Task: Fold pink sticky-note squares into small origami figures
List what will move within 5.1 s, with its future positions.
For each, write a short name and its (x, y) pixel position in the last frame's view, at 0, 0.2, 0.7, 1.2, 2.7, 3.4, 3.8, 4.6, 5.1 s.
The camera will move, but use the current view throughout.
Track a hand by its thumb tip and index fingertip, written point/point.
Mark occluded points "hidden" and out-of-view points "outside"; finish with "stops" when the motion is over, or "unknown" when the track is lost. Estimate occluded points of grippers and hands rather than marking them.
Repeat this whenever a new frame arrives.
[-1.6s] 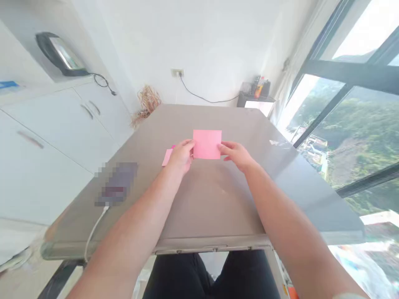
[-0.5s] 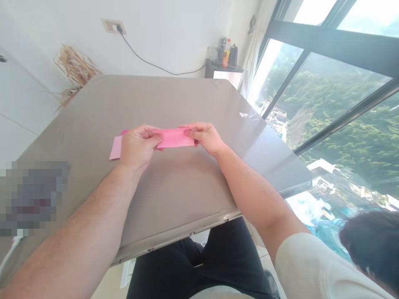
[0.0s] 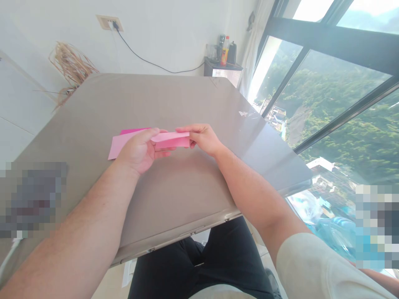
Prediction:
pink sticky-note sheet: (172, 140) (178, 140) (172, 134) (179, 142) (177, 147) (172, 139) (180, 141) (175, 145) (177, 149)
left hand: (160, 129)/(167, 133) (169, 139)/(167, 131) (167, 133)/(162, 130) (176, 136)/(173, 139) (170, 137)/(165, 142) (162, 132)/(158, 138) (173, 139)/(179, 132) (168, 140)/(169, 143) (167, 144)/(170, 143)
right hand: (185, 136)/(178, 133) (191, 135)/(179, 133) (177, 140)/(180, 142) (175, 138)/(179, 138) (174, 135)/(181, 142) (176, 136)/(182, 143) (182, 137)/(190, 145) (186, 138)/(187, 141) (182, 140)/(187, 145)

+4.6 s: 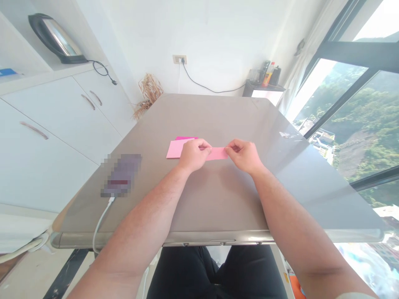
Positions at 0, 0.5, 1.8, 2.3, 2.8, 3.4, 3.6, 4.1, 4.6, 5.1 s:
pink sticky-note sheet: (216, 154) (217, 157) (212, 163) (211, 161) (211, 162) (212, 163) (212, 163) (213, 163) (214, 161) (211, 159)
left hand: (211, 149)/(211, 151) (210, 152)/(212, 151) (212, 155)/(213, 158) (212, 153)/(212, 155) (217, 155)/(213, 157) (217, 155)/(213, 157) (217, 155)/(213, 157) (218, 155)/(214, 158) (216, 153)/(214, 156) (211, 151)/(210, 152)
right hand: (227, 149)/(227, 152) (224, 151)/(226, 156) (218, 156)/(213, 155) (223, 157)/(213, 154) (217, 157)/(214, 153) (218, 157)/(215, 154) (218, 158)/(215, 153) (218, 156)/(220, 158) (219, 156)/(221, 159) (222, 155)/(224, 156)

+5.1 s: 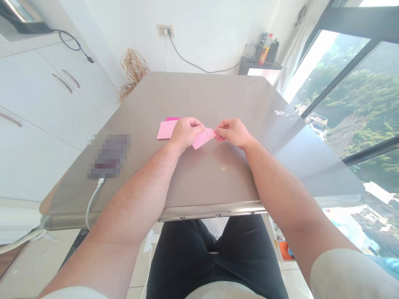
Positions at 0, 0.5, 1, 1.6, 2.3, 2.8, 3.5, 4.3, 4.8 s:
pink sticky-note sheet: (203, 137) (205, 139) (207, 140) (207, 122) (204, 122) (205, 123) (207, 122) stops
left hand: (203, 129)/(202, 130) (206, 131)/(205, 133) (206, 135)/(207, 136) (204, 125)/(202, 126) (207, 127)/(205, 127) (211, 130)/(209, 126) (209, 124)/(209, 129) (213, 125)/(211, 125) (207, 126)/(206, 127)
right hand: (214, 133)/(217, 134) (217, 135)/(220, 135) (219, 128)/(221, 131) (212, 130)/(211, 117) (214, 134)/(209, 132) (211, 129)/(213, 131) (214, 126)/(217, 127) (211, 124)/(213, 124) (213, 123)/(215, 124)

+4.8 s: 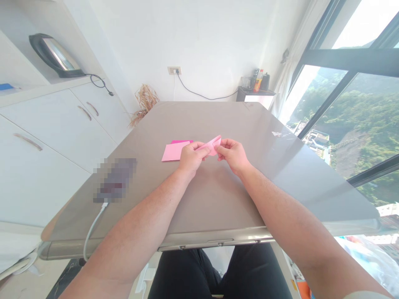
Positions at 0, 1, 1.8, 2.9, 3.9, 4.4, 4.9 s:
left hand: (210, 149)/(208, 151) (211, 148)/(210, 152) (212, 149)/(211, 153) (213, 150)/(211, 153) (208, 145)/(208, 149) (210, 145)/(209, 147) (208, 150)/(206, 140)
right hand: (215, 148)/(216, 148) (211, 149)/(215, 151) (213, 147)/(218, 152) (226, 136)/(228, 145) (212, 148)/(215, 155) (215, 148)/(217, 154) (215, 148)/(217, 150)

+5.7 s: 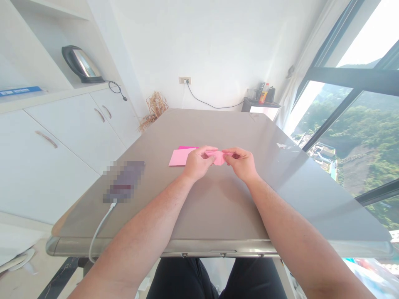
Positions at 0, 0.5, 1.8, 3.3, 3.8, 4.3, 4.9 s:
left hand: (215, 157)/(217, 151) (219, 164)/(217, 160) (217, 163)/(216, 159) (215, 156)/(216, 154) (216, 155)/(211, 155) (218, 153)/(216, 155) (218, 153)/(219, 154)
right hand: (225, 156)/(223, 154) (220, 164)/(223, 163) (221, 162)/(222, 160) (228, 158)/(226, 156) (228, 159)/(226, 158) (226, 160)/(224, 159) (223, 155)/(225, 159)

